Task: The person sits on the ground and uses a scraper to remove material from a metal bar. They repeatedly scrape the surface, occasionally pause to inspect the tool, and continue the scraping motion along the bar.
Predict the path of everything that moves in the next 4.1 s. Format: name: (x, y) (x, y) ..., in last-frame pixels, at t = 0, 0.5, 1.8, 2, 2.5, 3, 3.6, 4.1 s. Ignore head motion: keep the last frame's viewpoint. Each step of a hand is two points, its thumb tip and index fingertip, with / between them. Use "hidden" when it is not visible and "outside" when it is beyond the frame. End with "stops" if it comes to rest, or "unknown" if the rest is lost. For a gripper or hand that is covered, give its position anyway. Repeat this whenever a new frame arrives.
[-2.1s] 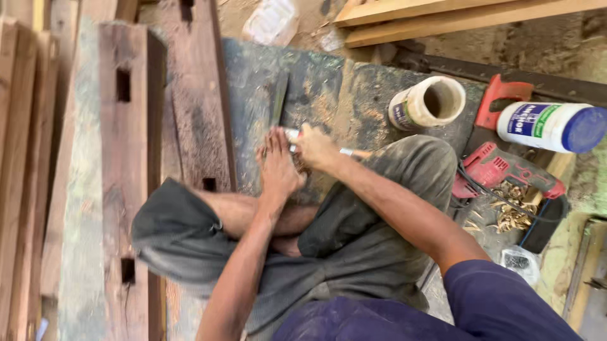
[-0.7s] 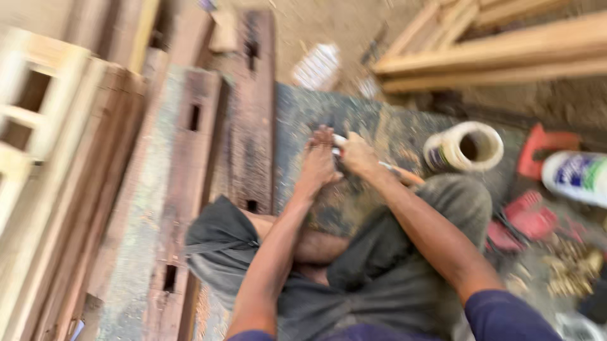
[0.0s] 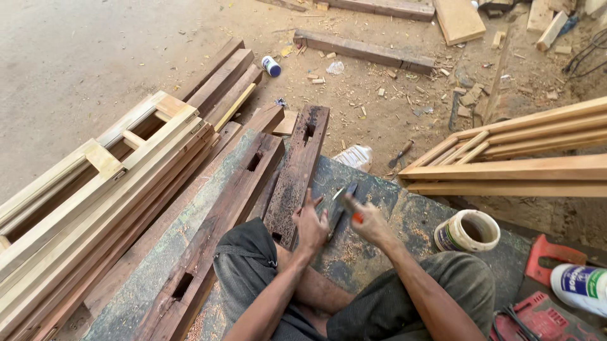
left hand: (326, 211)/(309, 189) (348, 181)/(346, 176) (343, 171)/(337, 169) (342, 172)/(339, 167) (343, 173)/(339, 167) (342, 173)/(344, 163) (344, 172)/(337, 170) (343, 173)/(341, 159)
right hand: (353, 221)/(350, 206) (365, 189)/(349, 195) (358, 186)/(344, 195) stops

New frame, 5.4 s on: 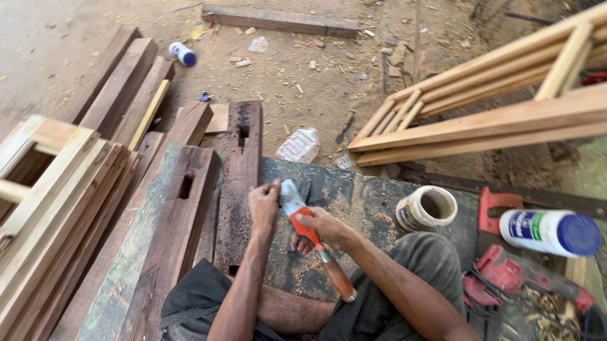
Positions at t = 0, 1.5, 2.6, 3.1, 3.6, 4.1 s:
wide orange chisel (scraper) with wooden handle: (316, 242) (389, 273) (450, 225) (473, 222) (360, 242) (331, 239)
left hand: (277, 181)/(283, 190) (253, 195)/(260, 198) (268, 201)/(269, 201) (282, 200)/(285, 200) (283, 200)/(277, 200) (336, 226)/(328, 227)
right hand: (298, 215)/(293, 219) (386, 279)/(380, 275) (449, 219)/(430, 214) (489, 211)/(468, 212) (360, 253)/(353, 241) (329, 249)/(328, 243)

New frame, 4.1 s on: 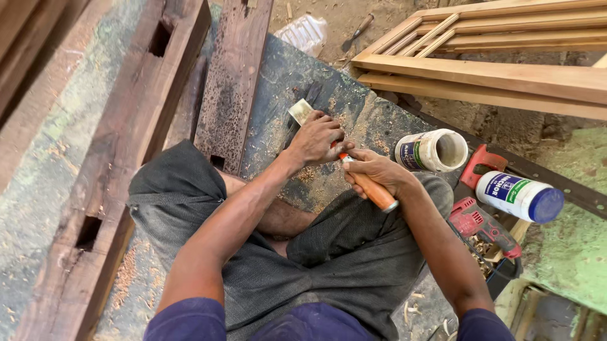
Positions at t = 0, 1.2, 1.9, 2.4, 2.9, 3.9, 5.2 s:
wide orange chisel (scraper) with wooden handle: (343, 156) (357, 133) (360, 124) (354, 140) (347, 154) (352, 135) (353, 163)
left hand: (352, 145)/(338, 144) (353, 130)/(336, 123) (352, 112)/(340, 113) (346, 132)/(331, 127) (340, 142)/(325, 144) (346, 124)/(331, 133) (346, 144)/(332, 152)
right hand: (345, 166)/(339, 159) (389, 152)/(386, 136) (390, 144)/(387, 130) (387, 153)/(385, 142) (387, 165)/(379, 150) (388, 150)/(383, 137) (390, 169)/(382, 153)

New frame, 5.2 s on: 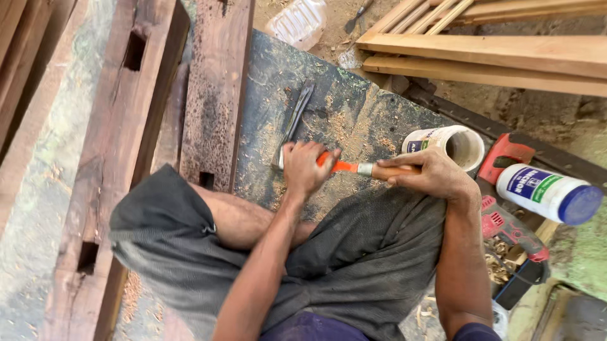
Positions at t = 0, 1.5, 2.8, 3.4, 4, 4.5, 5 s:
wide orange chisel (scraper) with wooden handle: (351, 167) (358, 123) (354, 114) (357, 113) (356, 113) (359, 111) (363, 110)
left hand: (343, 145)/(328, 150) (353, 114)/(334, 108) (341, 125)/(329, 106) (344, 122)/(329, 101) (343, 125)/(325, 104) (349, 120)/(330, 97) (351, 128)/(331, 106)
right hand: (391, 176)/(383, 157) (388, 146)/(388, 135) (406, 127)/(411, 117) (411, 127)/(417, 118) (408, 126)/(414, 117) (412, 115)/(418, 110) (414, 125)/(421, 117)

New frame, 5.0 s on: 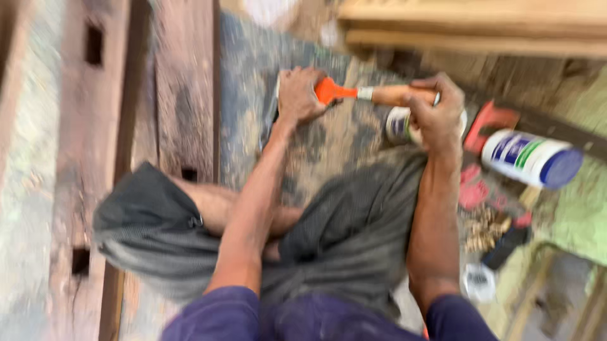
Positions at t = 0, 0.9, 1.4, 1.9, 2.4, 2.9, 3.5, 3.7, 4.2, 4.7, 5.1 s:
wide orange chisel (scraper) with wooden handle: (353, 93) (337, 121) (355, 89) (356, 87) (350, 93) (345, 118) (345, 121) (355, 85) (351, 81) (341, 128) (336, 131)
left hand: (343, 112)/(322, 92) (329, 123)/(312, 111) (348, 108)/(326, 84) (348, 100)/(325, 75) (343, 119)/(317, 93) (340, 129)/(314, 110) (343, 134)/(313, 109) (349, 101)/(324, 74) (335, 102)/(321, 79) (330, 133)/(315, 116) (329, 136)/(313, 117)
right hand: (405, 103)/(411, 94) (393, 118)/(395, 108) (411, 96)/(417, 88) (412, 84)/(419, 77) (403, 100)/(410, 91) (398, 110)/(403, 100) (402, 111)/(404, 102) (408, 87)/(414, 82) (408, 95)/(411, 86) (397, 126)/(400, 115) (387, 133)/(388, 122)

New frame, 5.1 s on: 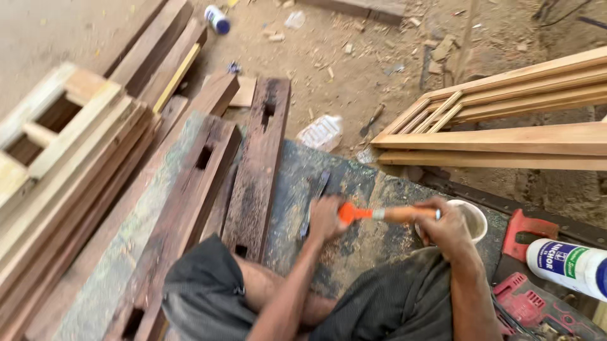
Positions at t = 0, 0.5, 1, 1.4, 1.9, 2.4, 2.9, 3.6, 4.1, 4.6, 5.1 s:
wide orange chisel (scraper) with wooden handle: (369, 213) (375, 191) (373, 196) (367, 206) (369, 207) (377, 187) (375, 181) (369, 196) (380, 177) (380, 171) (373, 185)
left hand: (363, 217)/(349, 201) (364, 201)/(350, 188) (362, 201)/(349, 185) (358, 213)/(344, 199) (356, 210)/(345, 199) (365, 197)/(353, 182) (368, 190)/(354, 173) (360, 204)/(347, 188) (372, 188)/(357, 171) (372, 183)/(355, 162) (364, 192)/(347, 185)
right hand: (414, 216)/(415, 206) (417, 201)/(421, 194) (412, 196)/(416, 192) (412, 205)/(413, 196) (412, 205)/(414, 197) (419, 189)/(423, 184) (417, 184)/(422, 179) (412, 200)/(415, 192) (424, 181)/(428, 176) (421, 172)/(428, 167) (417, 185)/(419, 176)

